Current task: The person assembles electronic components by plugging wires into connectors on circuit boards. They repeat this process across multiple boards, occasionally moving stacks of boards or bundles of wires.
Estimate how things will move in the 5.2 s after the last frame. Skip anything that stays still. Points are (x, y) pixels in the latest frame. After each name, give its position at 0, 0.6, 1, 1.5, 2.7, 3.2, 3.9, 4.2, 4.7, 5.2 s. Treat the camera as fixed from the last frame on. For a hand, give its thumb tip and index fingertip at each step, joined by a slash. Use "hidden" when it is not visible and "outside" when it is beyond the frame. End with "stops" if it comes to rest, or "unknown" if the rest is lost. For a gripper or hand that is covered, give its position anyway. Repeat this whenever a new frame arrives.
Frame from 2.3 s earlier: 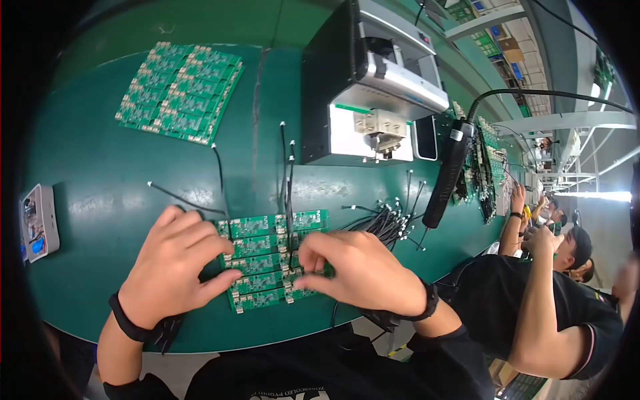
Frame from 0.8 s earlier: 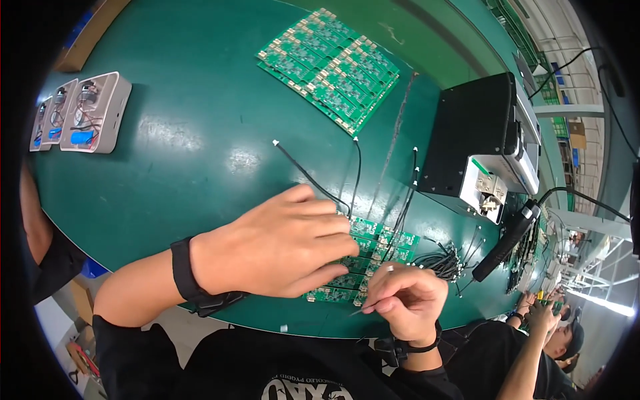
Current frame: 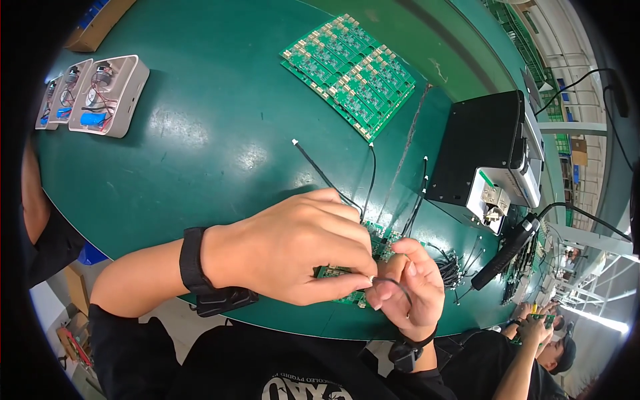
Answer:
green circuit board panel: (378, 255) (372, 263) (370, 250) (370, 254) (360, 261) (346, 284) (370, 265) stops
black wire with white plugs: (397, 285) (373, 283) (366, 269) (373, 252) (377, 201) (362, 192) (369, 204) stops
black wire with white plugs: hidden hidden hidden hidden hidden hidden (456, 273) (468, 281) (495, 309) (465, 278)
left hand: (357, 284)/(360, 279) (342, 270)/(333, 266) (336, 266)/(319, 261) (333, 265)/(323, 252) (331, 273)/(321, 253) (313, 263)/(303, 248) (322, 269)/(307, 253) (328, 259)/(305, 253) (327, 250)/(305, 250) (329, 253)/(307, 251)
right hand: (418, 258)/(391, 249) (363, 276)/(369, 269) (355, 270)/(363, 265) (357, 263)/(366, 260) (355, 261)/(364, 252) (334, 245)/(352, 240) (464, 264)/(467, 261) (480, 284)/(488, 282) (495, 319)/(502, 327) (476, 283)/(483, 290)

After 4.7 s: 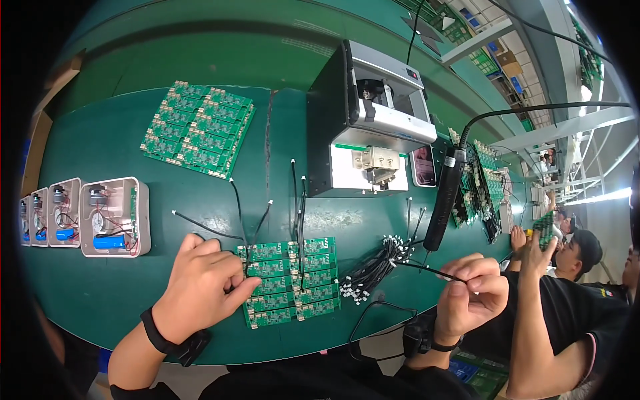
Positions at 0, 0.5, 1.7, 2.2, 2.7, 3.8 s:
black wire with white plugs: (432, 270) (400, 248) (340, 328) (319, 289) (317, 283) (317, 283)
left hand: (250, 282)/(227, 291) (252, 284)/(230, 290) (259, 285)/(239, 284) (254, 284)/(233, 290) (249, 285)/(230, 290) (254, 284)/(236, 286)
right hand: (441, 279)/(457, 283) (419, 246)/(428, 250) (323, 310)/(318, 308) (312, 305)/(318, 298) (328, 289)/(339, 279) (411, 254)/(413, 248)

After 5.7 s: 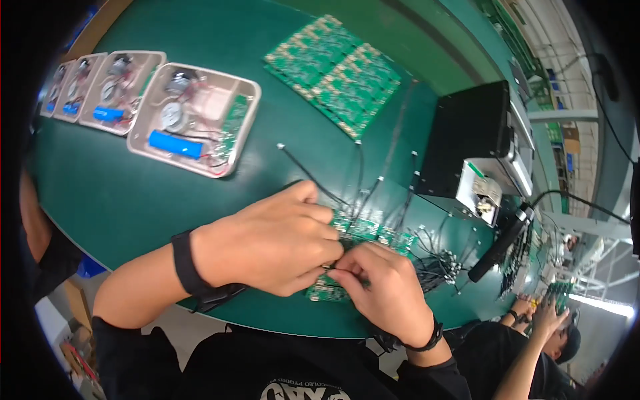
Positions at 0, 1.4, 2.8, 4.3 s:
green circuit board panel: (358, 240) (379, 248) (377, 223) (358, 249)
left hand: (316, 271)/(310, 264) (354, 276)/(349, 253) (350, 277)/(332, 269) (312, 291)/(313, 276)
right hand: (340, 273)/(349, 269) (461, 262)/(461, 257) (354, 272)/(358, 263) (344, 292)/(348, 287)

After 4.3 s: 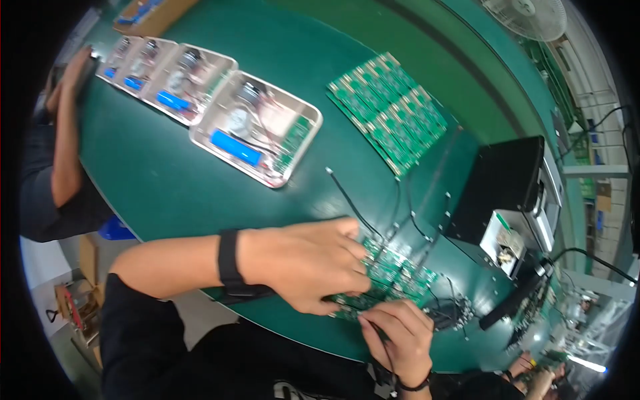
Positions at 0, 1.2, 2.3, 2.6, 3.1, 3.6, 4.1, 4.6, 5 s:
green circuit board panel: (388, 280) (397, 288) (582, 312) (553, 296) (557, 307) stops
green circuit board panel: (388, 112) (388, 112) (388, 112) (396, 111) (402, 115) (339, 272) (348, 272) (379, 274) (378, 278)
black wire with white plugs: (382, 342) (351, 310) hidden hidden hidden hidden hidden hidden hidden
black wire with white plugs: hidden hidden (384, 236) (384, 236) (384, 236) (384, 236) (391, 228) (438, 273) (398, 333)
left hand: (336, 309)/(341, 295) (339, 306)/(339, 296) (374, 174)/(377, 111) (385, 139)/(376, 63) (391, 142)/(379, 46) (293, 310)/(341, 226) (324, 312)/(341, 238) (370, 317)/(376, 274) (374, 331)/(377, 326)
right hand: (364, 316)/(369, 312) (344, 317)/(357, 313) (570, 322)/(572, 323) (547, 308)/(552, 307) (454, 315)/(464, 306) (394, 305)/(402, 290) (392, 238)/(404, 233) (428, 276)/(429, 282) (415, 320)/(418, 310)

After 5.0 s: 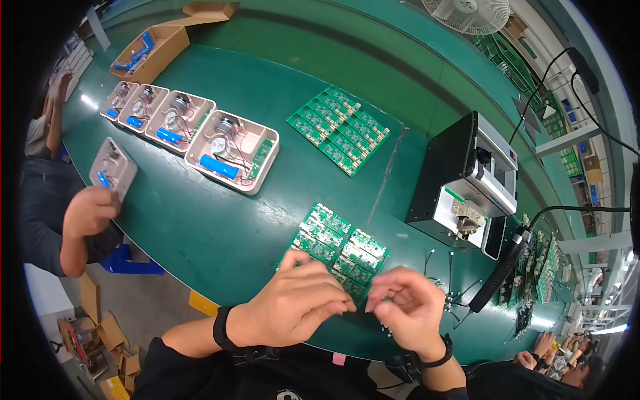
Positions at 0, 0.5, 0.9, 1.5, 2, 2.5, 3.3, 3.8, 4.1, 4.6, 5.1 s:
green circuit board panel: (333, 255) (337, 258) (339, 276) (336, 273) (326, 235) (331, 237) (336, 279) (335, 278) (337, 279) (338, 272) (338, 272)
black wire with white plugs: (362, 305) (371, 258) (350, 196) (353, 196) hidden hidden (314, 202) stops
black wire with white plugs: hidden hidden hidden hidden hidden hidden hidden (436, 270) (465, 275) (353, 311) (399, 332)
left hand: (343, 311)/(344, 305) (324, 297)/(335, 267) (324, 315)/(331, 271) (326, 312)/(330, 268) (342, 309)/(352, 259) (342, 314)/(351, 261) (307, 312)/(316, 270) (306, 313)/(312, 269) (312, 316)/(313, 272) (336, 319)/(339, 309) (341, 313)/(343, 310)
right hand: (377, 291)/(379, 282) (352, 267)/(353, 256) (326, 228)/(327, 223) (330, 233)/(330, 229) (345, 225)/(346, 221) (340, 228)/(348, 222) (435, 263)/(438, 254) (439, 263)/(444, 263) (481, 271)/(486, 267) (372, 322)/(366, 309) (344, 315)/(350, 300)

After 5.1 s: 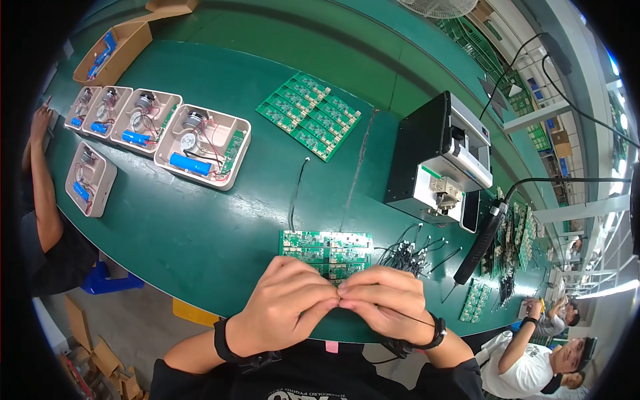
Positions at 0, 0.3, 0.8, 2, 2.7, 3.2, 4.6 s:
black wire with white plugs: (400, 312) (388, 290) (376, 251) (325, 194) stops
black wire with white plugs: hidden hidden hidden hidden (365, 314) (333, 308) (321, 210)
left hand: (335, 302)/(337, 299) (322, 290)/(323, 277) (315, 304)/(315, 261) (297, 297)/(303, 260) (333, 332)/(335, 316) (319, 328)/(320, 320) (298, 301)/(297, 255)
right hand: (338, 303)/(343, 287) (335, 286)/(334, 277) (351, 242)/(351, 235) (374, 242)/(378, 236) (367, 324)/(367, 328) (335, 320)/(334, 314) (342, 247)/(347, 243)

